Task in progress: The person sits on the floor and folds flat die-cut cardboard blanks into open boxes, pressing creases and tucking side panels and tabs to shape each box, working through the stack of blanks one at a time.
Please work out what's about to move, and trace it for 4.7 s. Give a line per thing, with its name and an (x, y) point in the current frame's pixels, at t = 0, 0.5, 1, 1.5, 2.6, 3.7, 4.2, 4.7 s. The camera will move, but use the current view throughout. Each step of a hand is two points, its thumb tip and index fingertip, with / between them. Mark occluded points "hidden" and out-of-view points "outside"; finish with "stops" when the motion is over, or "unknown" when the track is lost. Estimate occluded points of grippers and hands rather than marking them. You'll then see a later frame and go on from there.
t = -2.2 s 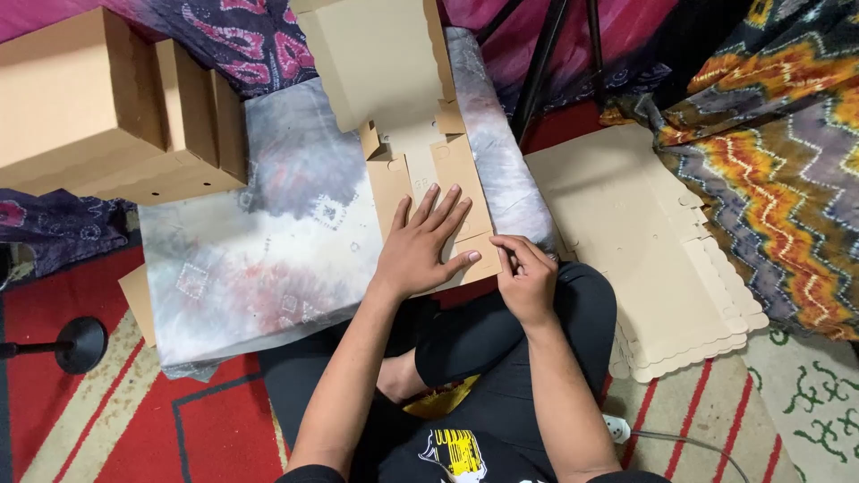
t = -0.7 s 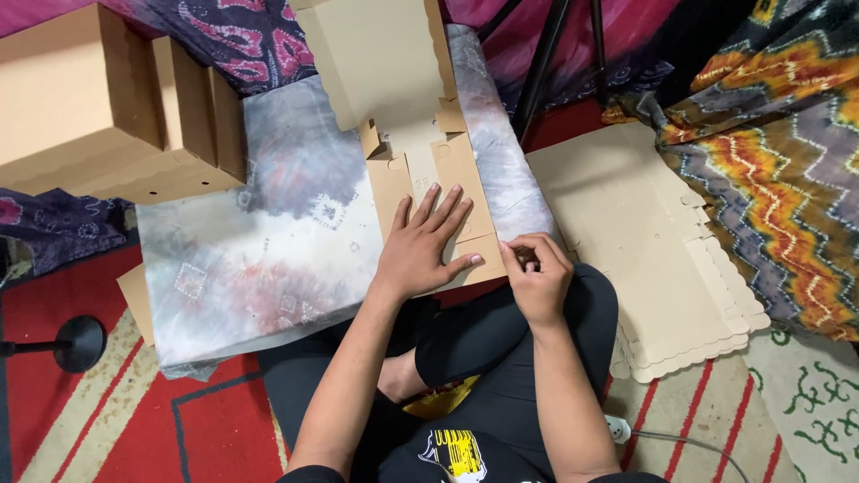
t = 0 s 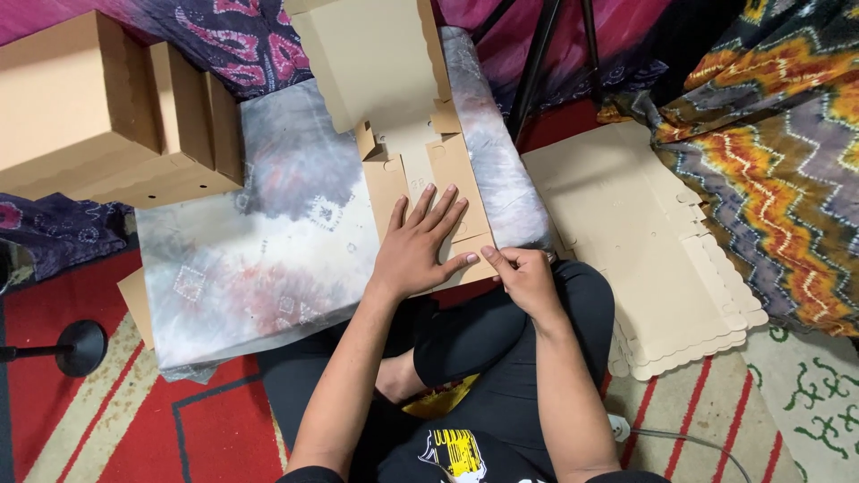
left hand: (477, 258)/(465, 201) (478, 258)/(466, 200) (478, 258)/(467, 200) (478, 259)/(466, 201) (482, 294)/(475, 210) stops
right hand: (484, 248)/(496, 283) (484, 255)/(497, 285) (486, 251)/(490, 281) (489, 247)/(479, 264) (486, 237)/(475, 265) (484, 235)/(476, 258) (488, 233)/(478, 263) (486, 234)/(476, 254)

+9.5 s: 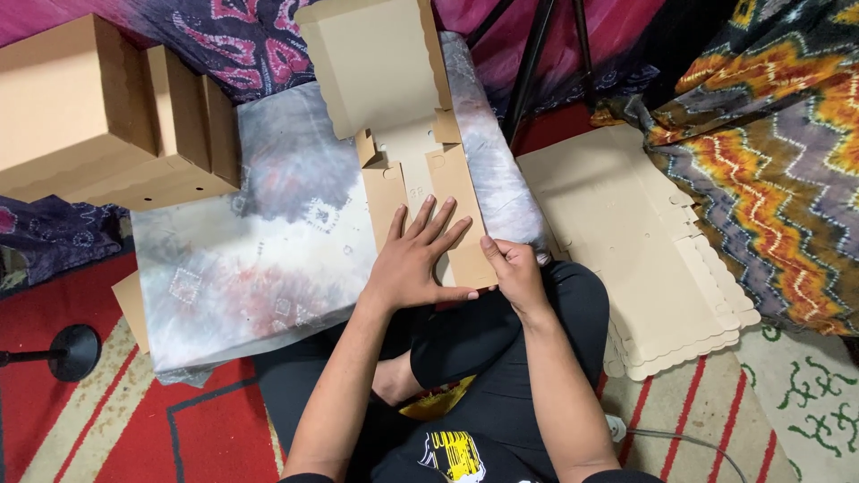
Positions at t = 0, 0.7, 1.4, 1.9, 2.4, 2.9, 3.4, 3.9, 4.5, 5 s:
right hand: (484, 236)/(476, 260) (481, 240)/(477, 263) (478, 257)/(499, 288) (478, 258)/(497, 287) (473, 267)/(495, 286) (478, 267)/(493, 295) (482, 264)/(492, 292) (482, 246)/(491, 277) (481, 244)/(485, 269) (478, 247)/(487, 262)

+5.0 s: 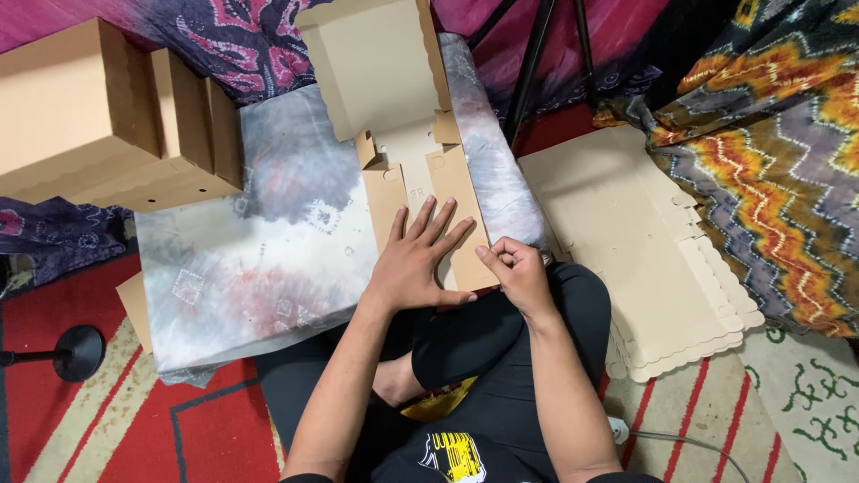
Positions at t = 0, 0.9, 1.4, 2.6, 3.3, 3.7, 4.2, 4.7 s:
partly folded brown cardboard box blank: (411, 161) (411, 161) (412, 161) (411, 162) (411, 163) (413, 167) (415, 183) (415, 192)
left hand: (475, 302)/(472, 217) (475, 302)/(472, 219) (476, 301)/(472, 219) (477, 303)/(476, 223) (475, 304)/(475, 226) (477, 308)/(475, 227) (479, 332)/(475, 243) (478, 342)/(469, 255)
right hand: (479, 249)/(487, 264) (483, 244)/(486, 270) (478, 244)/(482, 260) (486, 242)/(483, 242) (486, 238)/(481, 246) stops

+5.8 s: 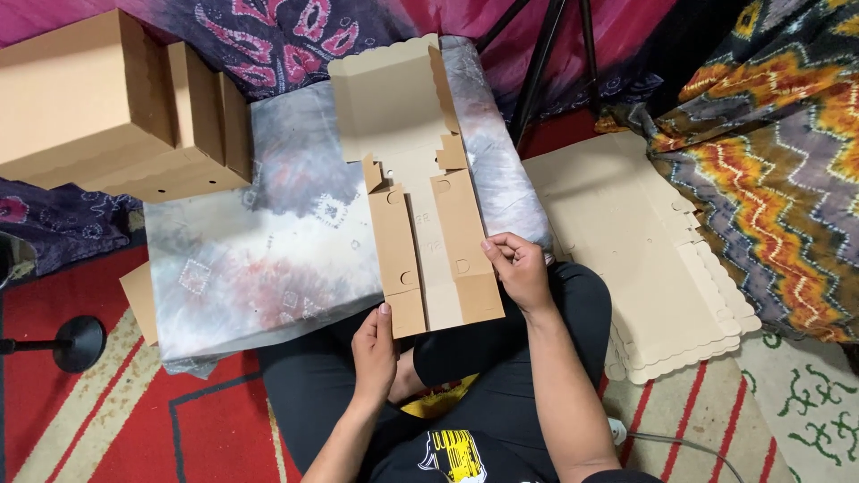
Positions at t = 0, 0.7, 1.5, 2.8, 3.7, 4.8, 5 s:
partly folded brown cardboard box blank: (417, 188) (416, 189) (414, 188) (420, 189) (426, 189) (435, 113) (436, 110)
left hand: (383, 310)/(405, 320) (406, 326)/(410, 315) (387, 312)/(411, 331) (388, 291)/(407, 305) (392, 266)/(402, 277) (388, 153)/(398, 154) (391, 154)/(395, 156)
right hand: (486, 247)/(481, 250) (489, 243)/(484, 244) (488, 244)/(484, 247) (496, 243)/(492, 232) (498, 249)/(497, 218) (490, 173)/(490, 160) (492, 171)/(491, 159)

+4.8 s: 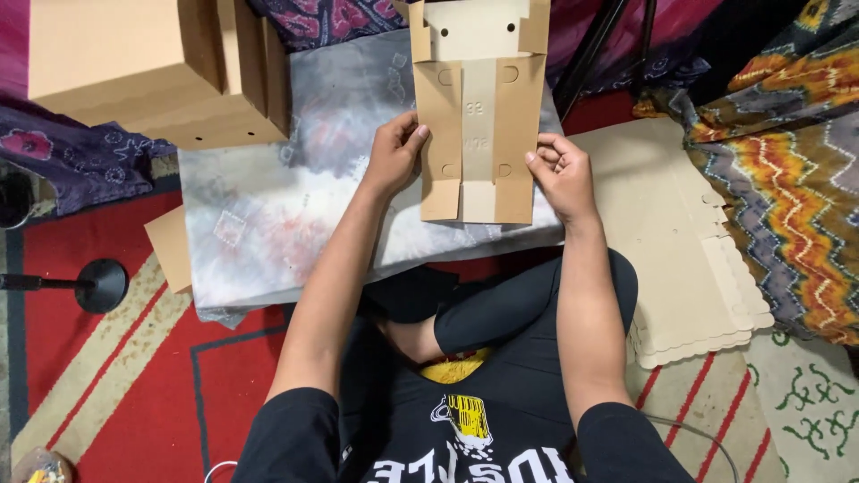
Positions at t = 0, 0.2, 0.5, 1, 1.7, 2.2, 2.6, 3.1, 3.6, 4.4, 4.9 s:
partly folded brown cardboard box blank: (479, 83) (480, 80) (481, 85) (475, 105) (476, 125) (474, 128) (474, 137) (474, 143) (475, 147) (479, 162) (481, 166)
left hand: (424, 121)/(434, 124) (427, 123)/(431, 126) (421, 118)/(427, 137) (429, 133)/(429, 134) (428, 141)/(431, 117) (420, 125)/(428, 125) (421, 131)/(420, 112) (419, 126)/(422, 121) (424, 124)/(427, 131) (430, 123)/(430, 127) (429, 124)/(433, 137)
right hand: (529, 155)/(530, 140) (531, 152)/(531, 139) (527, 154)/(528, 166) (524, 163)/(527, 149) (524, 155)/(529, 147) (526, 148)/(528, 149) (526, 152)/(532, 136) (529, 137)/(527, 145) (538, 128)/(528, 145) (536, 142)/(533, 149) (539, 143)/(541, 138)

